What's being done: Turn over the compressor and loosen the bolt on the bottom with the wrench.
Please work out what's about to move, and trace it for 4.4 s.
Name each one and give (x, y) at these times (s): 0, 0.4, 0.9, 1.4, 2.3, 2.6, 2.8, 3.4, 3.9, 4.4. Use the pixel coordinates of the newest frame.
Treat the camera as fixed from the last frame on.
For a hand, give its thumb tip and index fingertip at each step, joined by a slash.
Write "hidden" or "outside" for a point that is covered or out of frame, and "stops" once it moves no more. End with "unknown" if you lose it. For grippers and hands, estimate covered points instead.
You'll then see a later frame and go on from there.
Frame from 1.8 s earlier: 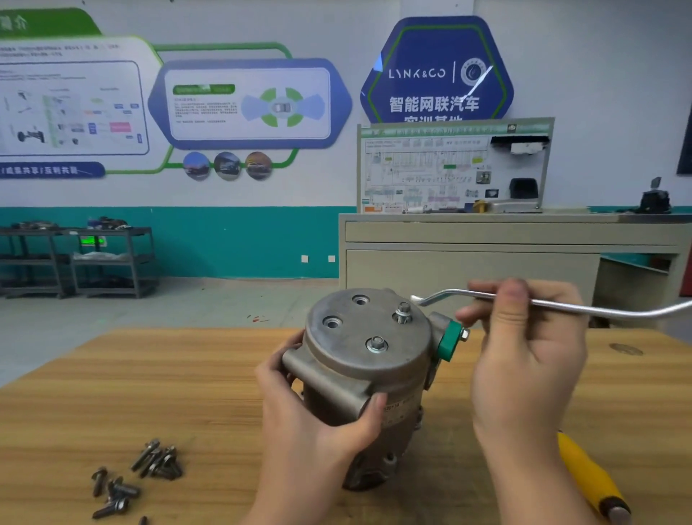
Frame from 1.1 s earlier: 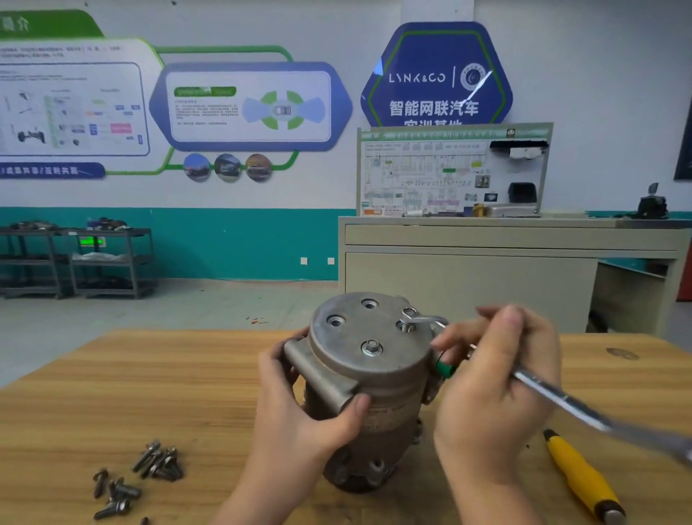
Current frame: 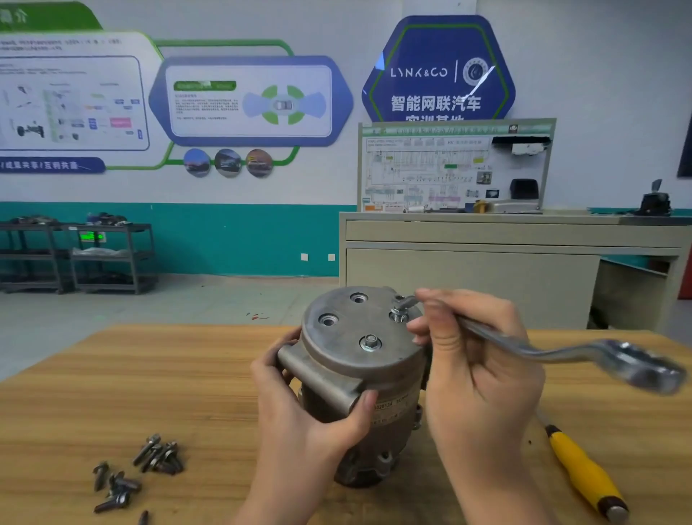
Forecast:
grey metal compressor: (363, 379) (360, 379) (365, 380) (367, 382) (374, 389) (380, 384) (379, 379) (388, 379) (385, 390) (377, 384)
silver offset ring wrench: (500, 340) (475, 362) (539, 336) (508, 291) (507, 281) (580, 301) (551, 319) (553, 318) (419, 326) (555, 302)
short steel flange bolt: (399, 311) (400, 312) (403, 315) (403, 321) (406, 321) (413, 318) (413, 318) (437, 303) (431, 308) (425, 313)
left hand: (382, 404)/(306, 334) (381, 409)/(311, 333) (367, 403)/(309, 330) (338, 358)/(289, 277) (410, 327)/(410, 299) (438, 360)/(388, 273) (440, 352)/(386, 276) (450, 348)/(397, 280) (413, 344)/(409, 286) (432, 375)/(400, 291)
right hand: (441, 299)/(429, 294) (443, 307)/(424, 301) (526, 297)/(514, 305) (509, 269)/(488, 282) (493, 272)/(474, 275) (569, 269)/(551, 281) (493, 282)/(480, 290) (506, 285)/(496, 297) (413, 306)/(410, 296) (523, 279)/(498, 285)

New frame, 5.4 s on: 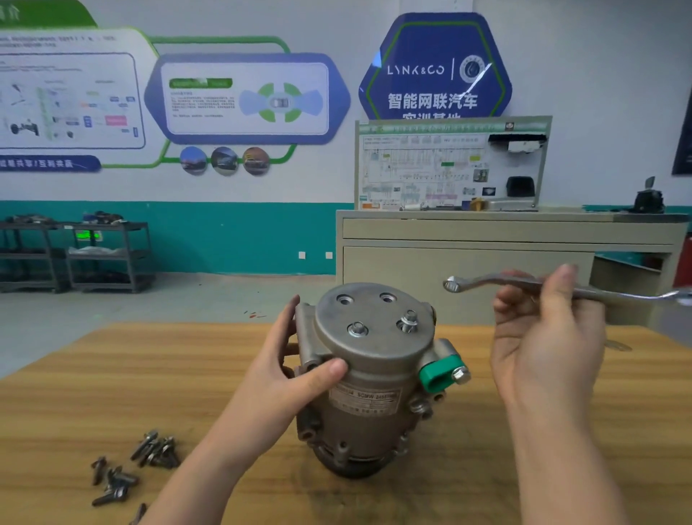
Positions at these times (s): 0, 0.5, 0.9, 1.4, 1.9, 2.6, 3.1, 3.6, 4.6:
grey metal compressor: (365, 377) (364, 375) (354, 368) (353, 379) (354, 387) (340, 382) (340, 382) (355, 378) (367, 378)
silver offset ring wrench: (562, 289) (528, 316) (370, 360) (484, 289) (489, 291) (462, 308) (439, 333) (503, 334) (524, 335)
short steel flange bolt: (409, 322) (409, 322) (397, 322) (388, 322) (393, 319) (172, 374) hidden hidden hidden
left hand: (347, 378)/(305, 286) (379, 396)/(299, 330) (401, 393)/(331, 326) (317, 365)/(288, 300) (415, 316)/(413, 294) (177, 367)/(166, 375) (156, 406)/(139, 428) (320, 290)/(336, 272) (376, 327)/(366, 289)
right hand: (565, 265)/(552, 271) (486, 283)/(482, 279) (376, 313)/(374, 309) (481, 273)/(466, 278) (488, 273)/(469, 281) (403, 283)/(404, 288) (382, 305)/(382, 304) (460, 291)/(463, 297) (491, 297)/(495, 297)

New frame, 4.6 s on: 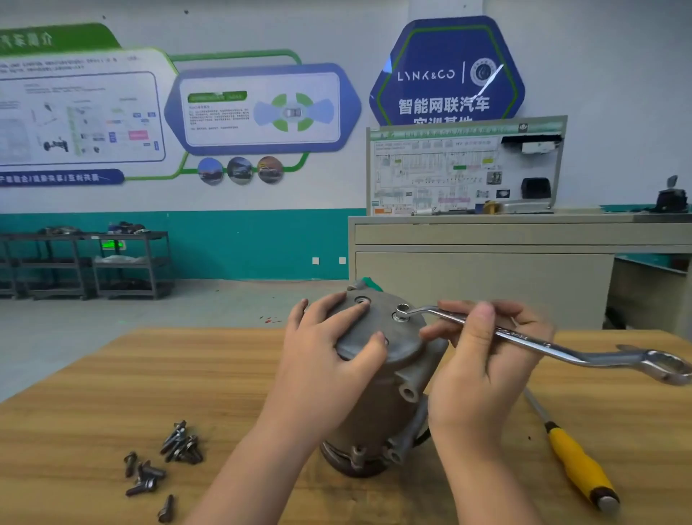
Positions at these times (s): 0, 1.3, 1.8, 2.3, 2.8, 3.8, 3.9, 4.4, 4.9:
grey metal compressor: (373, 379) (372, 380) (364, 380) (374, 377) (358, 381) (335, 377) (335, 379) (353, 381) (349, 379)
silver offset ring wrench: (519, 340) (485, 359) (483, 300) (488, 309) (482, 302) (369, 378) (380, 381) (472, 297) (496, 317)
left hand: (382, 332)/(374, 296) (386, 335)/(376, 301) (330, 301)/(324, 279) (398, 423)/(345, 318) (370, 394)/(324, 315) (360, 377)/(332, 335) (354, 379)/(329, 335) (342, 375)/(342, 335) (373, 398)/(307, 317)
right hand: (488, 304)/(491, 304) (447, 312)/(453, 307) (467, 287)/(468, 288) (485, 291)/(478, 295) (477, 287)/(469, 286) (332, 340)/(341, 337) (347, 339)/(345, 340) (476, 288)/(460, 290) (480, 292)/(473, 298)

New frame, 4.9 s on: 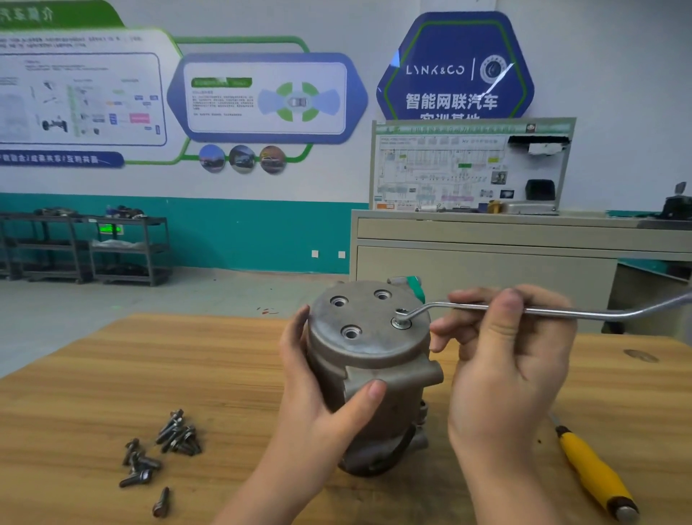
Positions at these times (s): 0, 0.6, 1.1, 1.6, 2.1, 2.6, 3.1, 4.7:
silver offset ring wrench: (541, 312) (482, 414) (544, 309) (545, 357) (432, 414) (541, 390) (522, 302) (526, 395)
left hand: (394, 395)/(322, 305) (396, 405)/(331, 332) (399, 434)/(353, 346) (395, 436)/(332, 334) (362, 386)/(319, 299) (378, 390)/(362, 335) (366, 372)/(366, 328) (400, 391)/(370, 332)
right hand: (522, 284)/(514, 290) (445, 351)/(420, 345) (559, 289)/(530, 292) (508, 319)/(487, 320) (413, 364)/(389, 362) (504, 340)/(500, 339) (521, 289)/(507, 294) (465, 295)/(453, 324)

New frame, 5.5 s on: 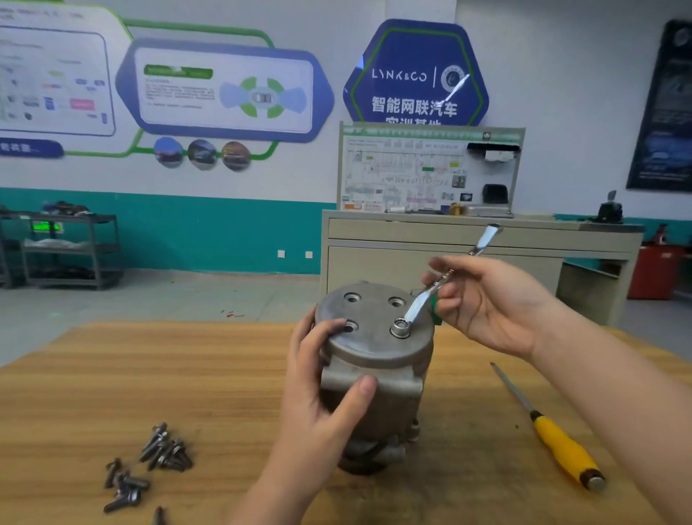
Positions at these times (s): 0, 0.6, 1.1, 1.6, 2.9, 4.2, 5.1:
silver offset ring wrench: (446, 277) (523, 268) (501, 325) (525, 339) (476, 237) (482, 287) (536, 330)
left hand: (380, 388)/(361, 328) (403, 432)/(298, 319) (399, 424)/(311, 324) (406, 429)/(318, 325) (398, 428)/(319, 318) (394, 427)/(314, 318) (414, 428)/(312, 328)
right hand: (436, 260)/(429, 265) (487, 246)/(487, 261) (416, 284)/(441, 311) (434, 288)/(466, 326) (433, 226)/(454, 235) (432, 283)/(460, 289) (459, 271)/(482, 312)

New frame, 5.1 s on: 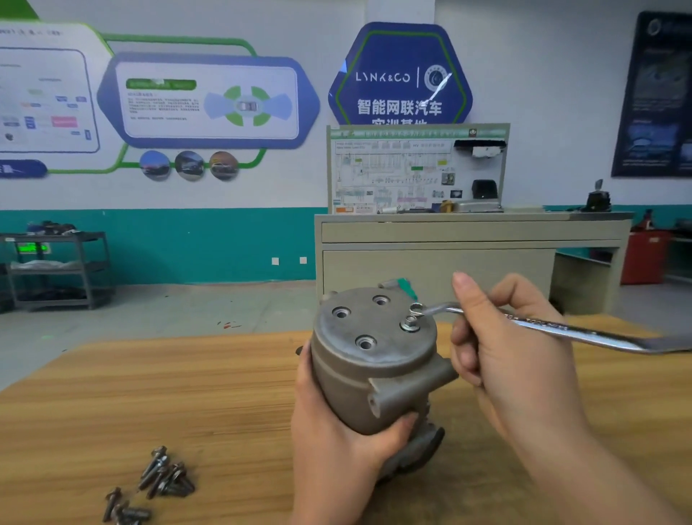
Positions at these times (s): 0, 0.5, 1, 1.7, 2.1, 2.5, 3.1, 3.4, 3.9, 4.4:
silver offset ring wrench: (546, 327) (539, 363) (464, 407) (415, 266) (338, 275) (524, 394) (550, 348) (479, 401) (490, 282) (554, 328)
left hand: (425, 436)/(314, 338) (429, 436)/(317, 335) (434, 445)/(318, 334) (417, 437)/(323, 328) (418, 438)/(321, 329) (406, 436)/(316, 331) (428, 439)/(318, 333) (434, 445)/(316, 334) (413, 438)/(327, 324) (414, 438)/(321, 330)
right hand: (462, 271)/(489, 312) (442, 285)/(472, 347) (411, 316)/(442, 372) (389, 264)/(405, 278) (325, 278)/(343, 287) (454, 313)/(427, 356) (464, 282)/(485, 338) (431, 314)/(460, 367) (445, 281)/(475, 291) (476, 280)/(508, 323)

